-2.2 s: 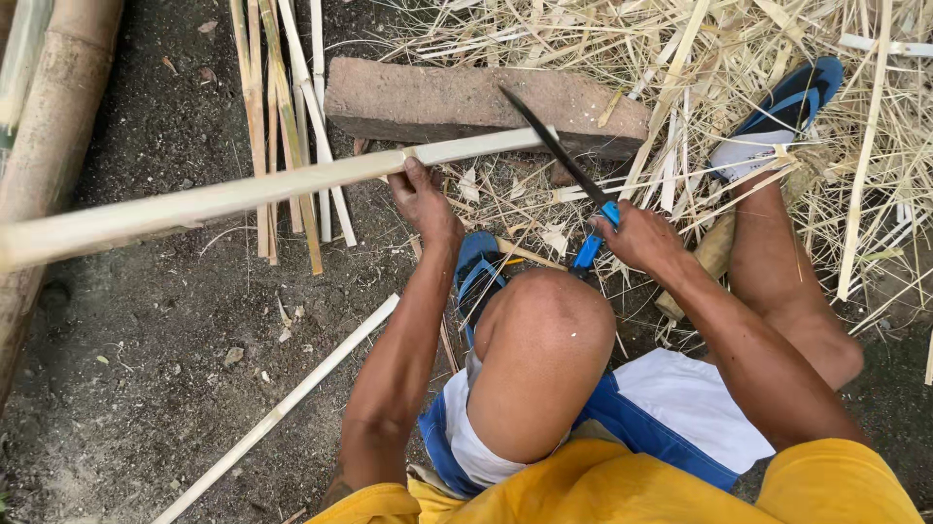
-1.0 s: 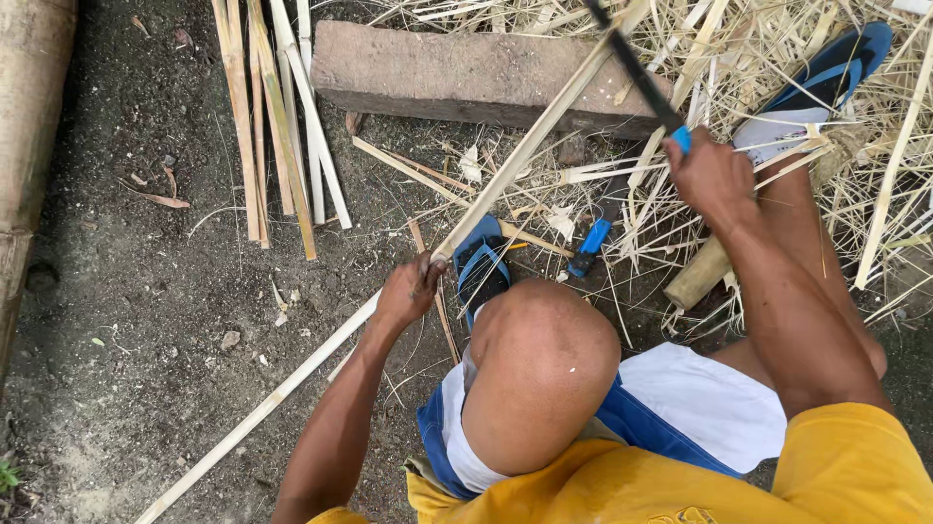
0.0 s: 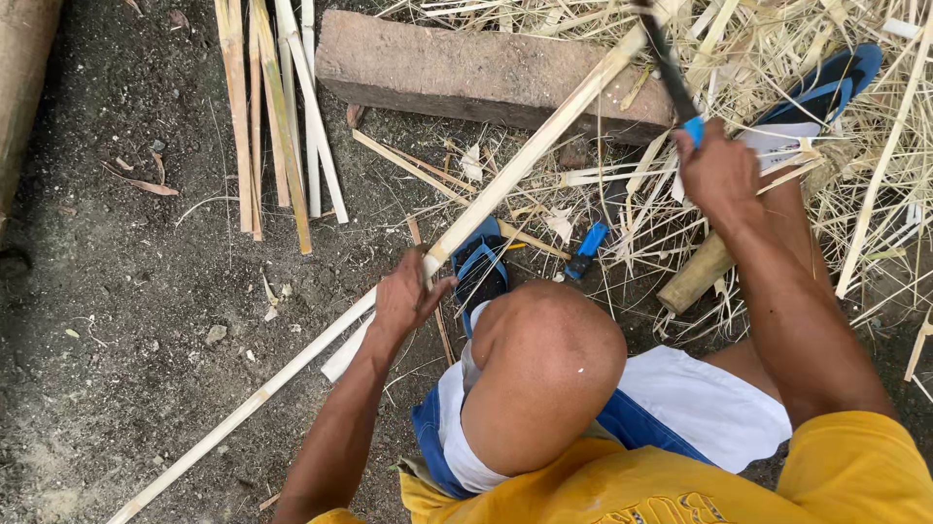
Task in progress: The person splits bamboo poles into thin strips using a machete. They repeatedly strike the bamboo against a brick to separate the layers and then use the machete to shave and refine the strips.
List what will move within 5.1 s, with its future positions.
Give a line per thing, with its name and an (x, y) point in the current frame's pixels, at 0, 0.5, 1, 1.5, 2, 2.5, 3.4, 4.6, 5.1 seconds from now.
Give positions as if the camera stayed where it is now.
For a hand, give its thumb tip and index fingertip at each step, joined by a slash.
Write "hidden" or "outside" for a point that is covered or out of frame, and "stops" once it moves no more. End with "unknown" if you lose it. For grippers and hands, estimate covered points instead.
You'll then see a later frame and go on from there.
machete with blue handle: (666, 70) (544, 145) (569, 121) (568, 106) (513, 160) (486, 203) (609, 81) (644, 83) (573, 146)
long bamboo strip: (488, 199) (488, 189) (493, 190) (529, 146) (501, 156) (441, 230) (426, 263) (459, 243) (460, 240)
left hand: (449, 280)/(419, 257) (438, 259)/(431, 261) (441, 271)/(437, 276) (527, 164)/(537, 166) (483, 208)/(483, 204) (443, 236)/(434, 222) (425, 273)/(413, 297) (429, 283)/(424, 274) (501, 208)/(497, 203)
right hand: (680, 135)/(708, 144) (605, 201)/(633, 197) (617, 180)/(647, 180) (608, 173)/(638, 178) (580, 204)/(608, 196) (558, 244)/(585, 231) (642, 152)/(672, 157) (670, 154)/(698, 164) (612, 212)/(636, 211)

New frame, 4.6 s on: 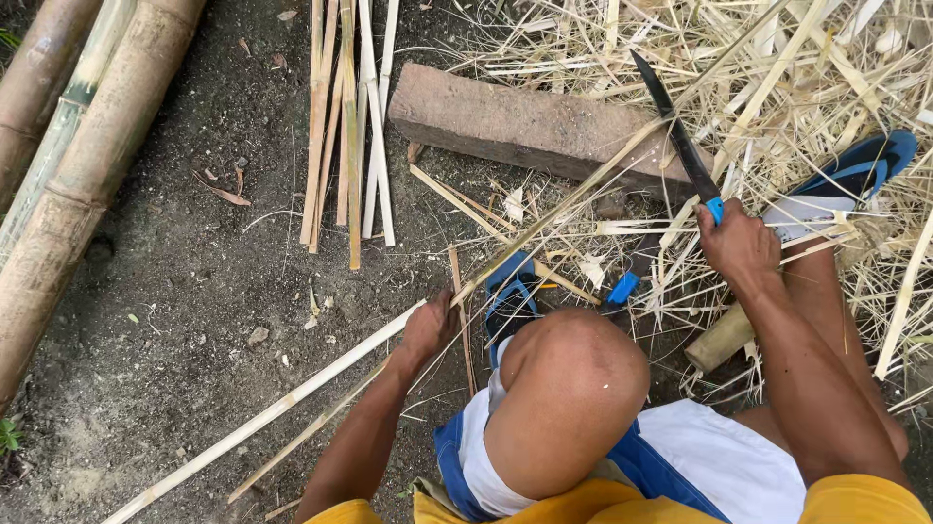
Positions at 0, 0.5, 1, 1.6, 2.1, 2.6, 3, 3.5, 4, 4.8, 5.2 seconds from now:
machete with blue handle: (681, 141) (608, 192) (528, 236) (574, 212) (529, 238) (731, 132) (734, 123) (701, 127) (622, 148) (737, 118) (612, 148)
long bamboo strip: (488, 272) (493, 269) (488, 267) (512, 251) (500, 274) (469, 295) (448, 309) (458, 295) (480, 260) (436, 295) (439, 297)
left hand: (456, 307)/(452, 298) (533, 243)/(530, 238) (483, 281)/(476, 279) (528, 236)/(523, 235) (506, 272)/(501, 292) (482, 290)/(471, 303) (461, 308)/(453, 296) (466, 301)/(454, 276) (484, 270)/(477, 267) (450, 285)/(451, 298) (455, 290)/(447, 277)
right hand: (702, 209)/(729, 221) (641, 258)/(665, 259) (597, 269)/(622, 253) (643, 251)/(669, 238) (597, 283)/(620, 269) (714, 204)/(732, 220) (736, 183)/(749, 208) (718, 197)/(741, 215) (664, 219)/(691, 227) (732, 184)/(758, 201) (658, 210)/(684, 216)

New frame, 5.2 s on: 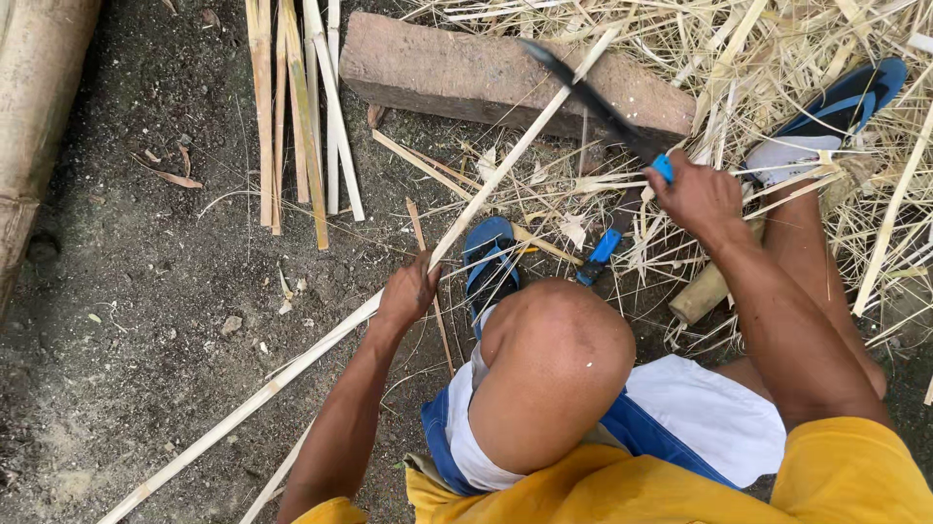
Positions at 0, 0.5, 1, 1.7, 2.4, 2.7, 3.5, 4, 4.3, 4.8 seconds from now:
machete with blue handle: (601, 108) (598, 118) (499, 145) (434, 156) (501, 94) (619, 114) (529, 176) (700, 64) (545, 159) (543, 160)
long bamboo strip: (423, 274) (368, 327) (202, 467) (281, 440) stops
long bamboo strip: (302, 90) (302, 90) (302, 90) (287, 75) (286, 17) (467, 4) (607, 84) (582, 132) (561, 151) (566, 146)
left hand: (440, 265)/(431, 252) (503, 200)/(494, 170) (417, 294)/(414, 293) (336, 209)/(303, 192) (326, 128)/(335, 148) (457, 166)/(462, 181) (510, 229)/(510, 250) (471, 264)/(475, 283) (538, 187)/(541, 203) (542, 188)/(547, 204)
right hand: (649, 173)/(676, 179) (620, 192)/(641, 201) (542, 209)/(561, 211) (481, 219)/(503, 212) (534, 192)/(545, 193) (618, 211)/(621, 216) (602, 224)/(625, 216) (703, 148)/(726, 162) (611, 215)/(639, 208) (607, 215)/(635, 209)

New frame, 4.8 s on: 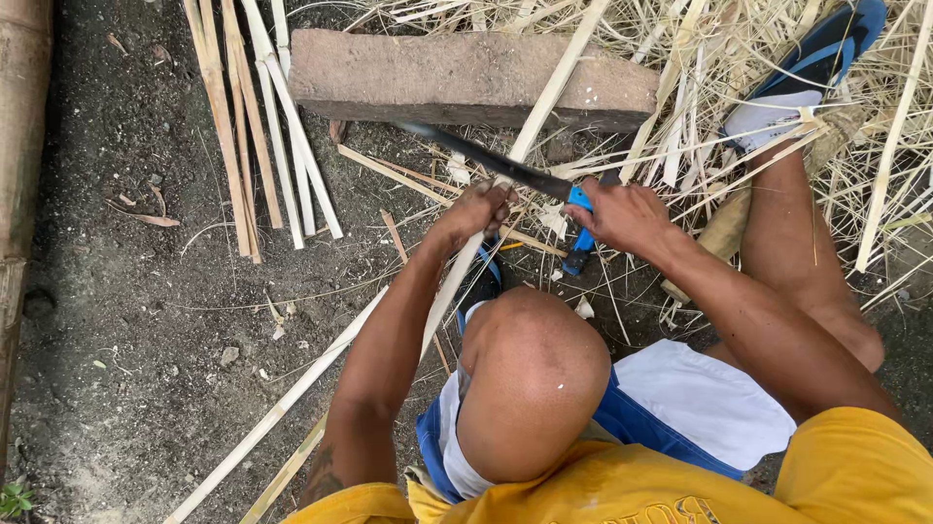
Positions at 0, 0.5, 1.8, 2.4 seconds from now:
machete with blue handle: (499, 163) (499, 171) (465, 200) (506, 159)
left hand: (503, 190)/(511, 205) (497, 195)/(501, 215) (471, 235)/(475, 253) (506, 188)/(514, 207)
right hand: (569, 209)/(597, 199) (568, 224)/(593, 217) (547, 239)/(569, 223) (577, 199)/(602, 197)

